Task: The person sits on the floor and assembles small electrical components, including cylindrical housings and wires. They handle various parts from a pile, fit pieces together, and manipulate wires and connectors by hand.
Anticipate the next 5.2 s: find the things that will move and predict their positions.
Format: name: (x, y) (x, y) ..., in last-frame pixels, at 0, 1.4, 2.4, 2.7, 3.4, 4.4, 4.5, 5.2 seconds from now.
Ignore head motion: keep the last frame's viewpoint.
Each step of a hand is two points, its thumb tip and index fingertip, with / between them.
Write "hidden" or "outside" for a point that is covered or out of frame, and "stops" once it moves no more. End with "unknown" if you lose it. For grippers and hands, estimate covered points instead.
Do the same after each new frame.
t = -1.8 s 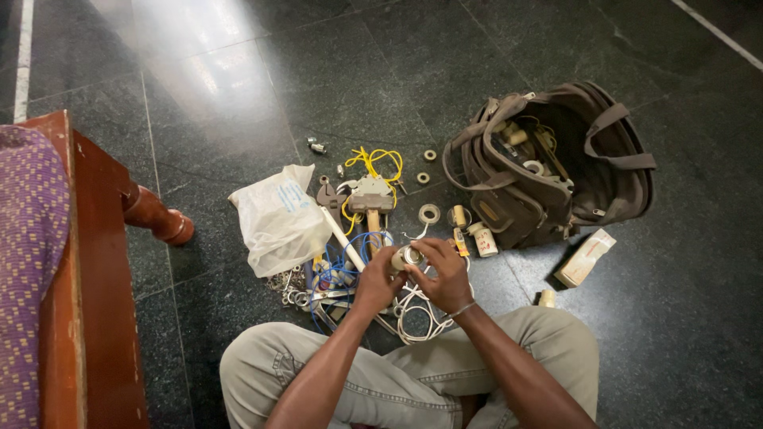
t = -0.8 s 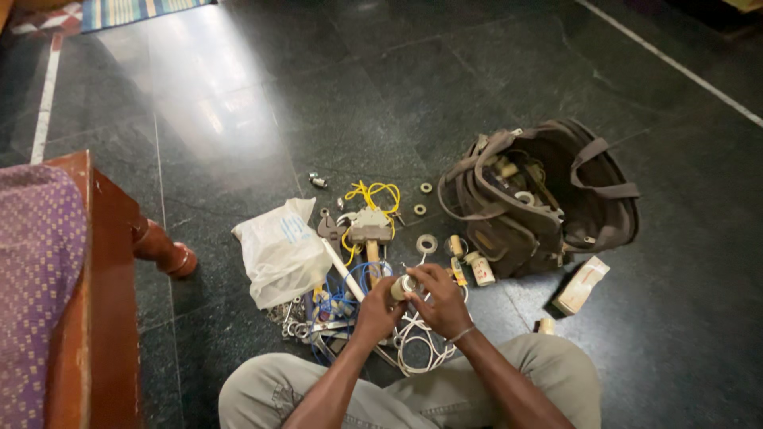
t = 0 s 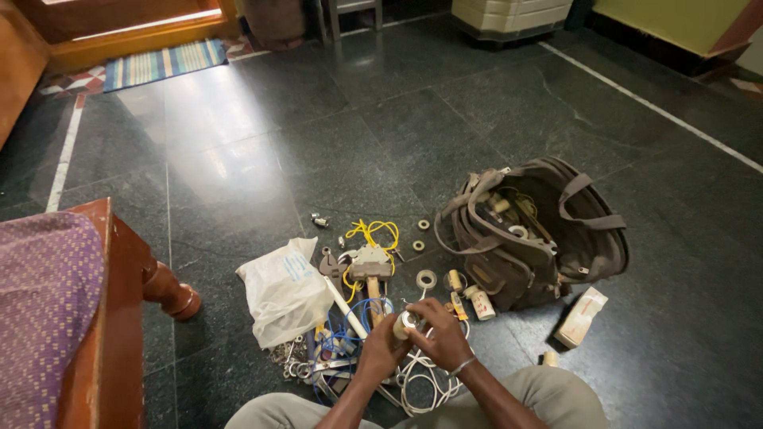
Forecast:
right hand: (408, 332)/(410, 309) (405, 334)/(411, 313) (406, 330)/(416, 310) (405, 331)/(415, 310) (405, 331)/(415, 309) (406, 329)/(415, 309) (406, 328)/(415, 308) (417, 288)/(422, 282)

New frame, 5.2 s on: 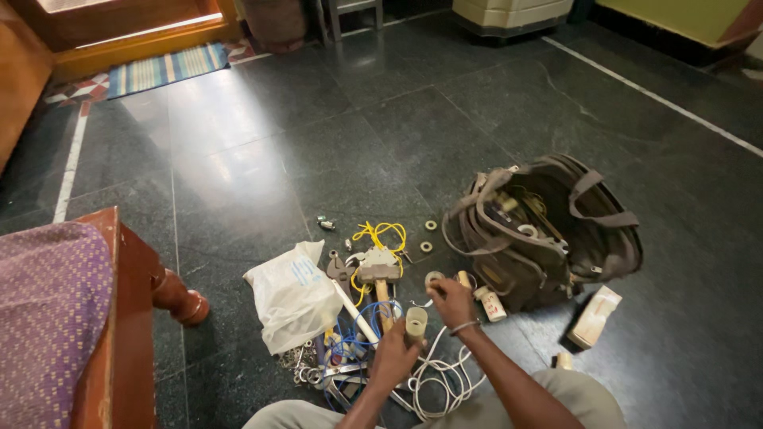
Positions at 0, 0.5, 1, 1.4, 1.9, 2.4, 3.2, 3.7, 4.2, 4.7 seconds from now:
small white tape roll: (426, 247) (426, 247) (426, 247) (426, 247) (426, 247) (423, 260) (420, 285) (436, 319) hidden hidden
larger grey tape roll: (434, 280) (425, 284) (418, 287) (413, 289) (418, 294) stops
left hand: (423, 342)/(414, 325) (416, 327)/(404, 318) (419, 331)/(409, 314) (419, 330)/(409, 316) (419, 331)/(407, 314) (419, 332)/(410, 318) (426, 338)/(416, 321) (432, 348)/(427, 329) (423, 339)/(419, 323) (425, 343)/(426, 326)
right hand: (427, 290)/(431, 284) (425, 268)/(422, 254) (412, 281)/(413, 271) (406, 292)/(416, 281) (409, 269)/(412, 249) (419, 262)/(413, 256) (418, 288)/(417, 277) (431, 329)/(436, 310) (425, 331)/(423, 312) (424, 340)/(417, 321)

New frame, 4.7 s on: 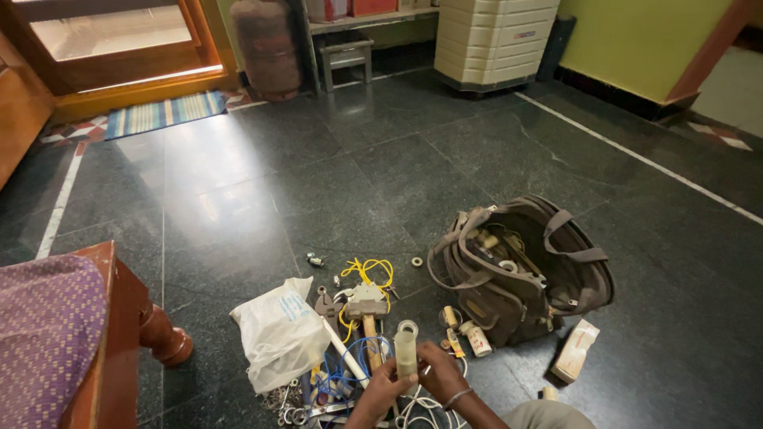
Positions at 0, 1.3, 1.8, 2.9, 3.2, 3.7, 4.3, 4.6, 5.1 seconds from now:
translucent cylindrical container: (405, 354) (410, 354) (421, 348) (407, 367) stops
left hand: (415, 378)/(415, 362) (416, 373)/(409, 356) (395, 360)/(397, 346) (385, 353)/(378, 357) (399, 361)/(388, 354) (404, 369)/(397, 349) (411, 372)/(405, 355) stops
right hand: (414, 375)/(406, 355) (404, 381)/(409, 345) (410, 371)/(418, 344) (403, 389)/(410, 371) (402, 389)/(409, 367) (403, 390)/(410, 371) (401, 391)/(409, 371) (400, 390)/(407, 371) (402, 389)/(402, 365)

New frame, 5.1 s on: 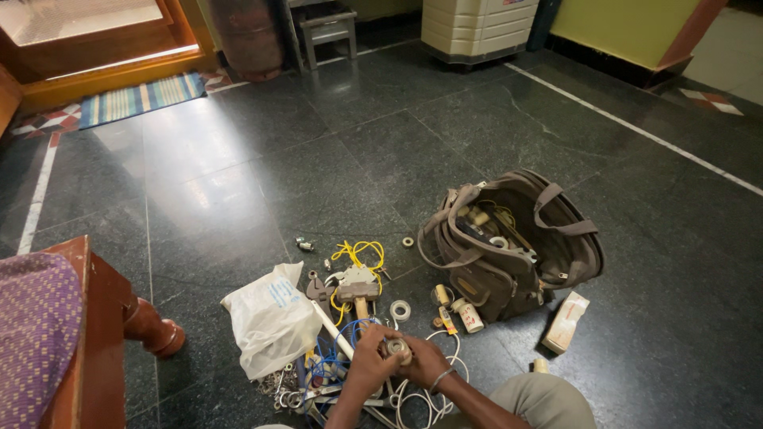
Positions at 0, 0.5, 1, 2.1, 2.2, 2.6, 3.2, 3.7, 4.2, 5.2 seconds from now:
translucent cylindrical container: (401, 353) (403, 347) (402, 347) (405, 345) (402, 349) (402, 345) (397, 341) (423, 321) (393, 344) (377, 341)
left hand: (403, 356)/(396, 337) (402, 355)/(395, 340) (409, 358)/(401, 347) (408, 358)/(402, 352) (409, 360)/(401, 355) (407, 358)/(400, 346) (401, 351)/(395, 338) (405, 355)/(384, 317) (409, 356)/(393, 333) (389, 344)/(379, 333)
right hand: (393, 370)/(393, 345) (393, 364)/(392, 344) (393, 362)/(393, 343) (396, 356)/(397, 340) (396, 360)/(392, 340) (397, 357)/(398, 336) (399, 354)/(401, 333) (403, 327)/(417, 311) (392, 355)/(395, 333) (409, 331)/(413, 309)

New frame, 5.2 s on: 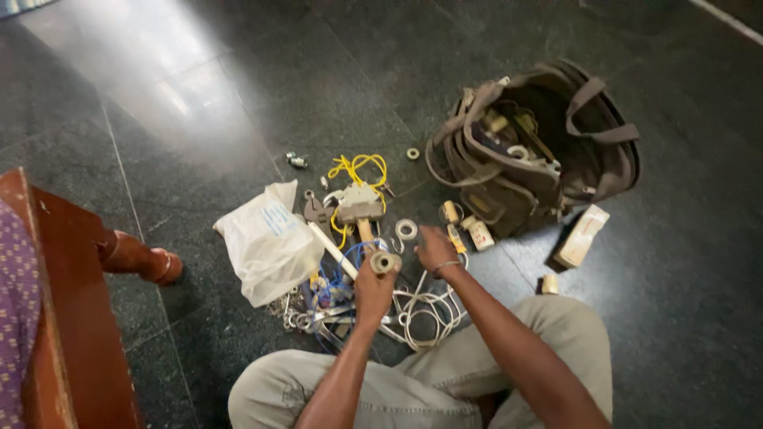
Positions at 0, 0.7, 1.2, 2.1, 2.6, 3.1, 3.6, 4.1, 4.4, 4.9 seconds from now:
translucent cylindrical container: (383, 262) (397, 262) (397, 265) (398, 259) (396, 258) (403, 270) stops
small white tape roll: (412, 153) (412, 153) hidden hidden (430, 248) (404, 271) stops
left hand: (396, 266)/(385, 254) (407, 266)/(394, 250) (408, 270)/(395, 254) (407, 264)/(396, 248) (406, 264)/(394, 249) (411, 282)/(400, 263) (410, 288)/(405, 272) (408, 288)/(399, 278) (408, 282)/(400, 272) (406, 280)/(401, 257)
right hand: (416, 247)/(419, 226) (402, 189)/(407, 166) (396, 158)/(406, 150) (407, 206)/(396, 197) (431, 253)/(429, 234) (405, 277)/(405, 254) (403, 289)/(400, 265) (404, 287)/(402, 264) stops

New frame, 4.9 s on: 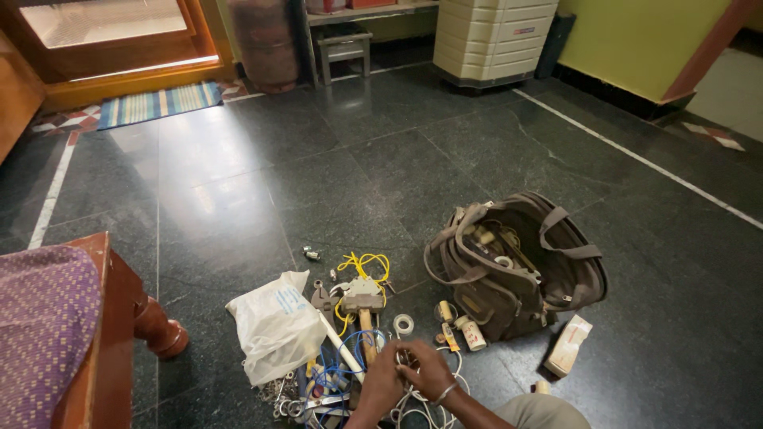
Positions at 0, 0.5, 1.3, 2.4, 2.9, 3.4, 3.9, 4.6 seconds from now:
left hand: (402, 368)/(398, 343) (399, 367)/(400, 347) (408, 365)/(404, 347) (415, 372)/(404, 365) (398, 362)/(392, 346) (396, 361)/(386, 344) (406, 369)/(396, 351) (407, 373)/(399, 353)
right hand: (400, 370)/(397, 347) (398, 369)/(401, 348) (397, 368)/(408, 337) (401, 383)/(399, 364) (400, 381)/(402, 362) (404, 381)/(406, 367) (399, 380)/(401, 358) (398, 379)/(398, 358)

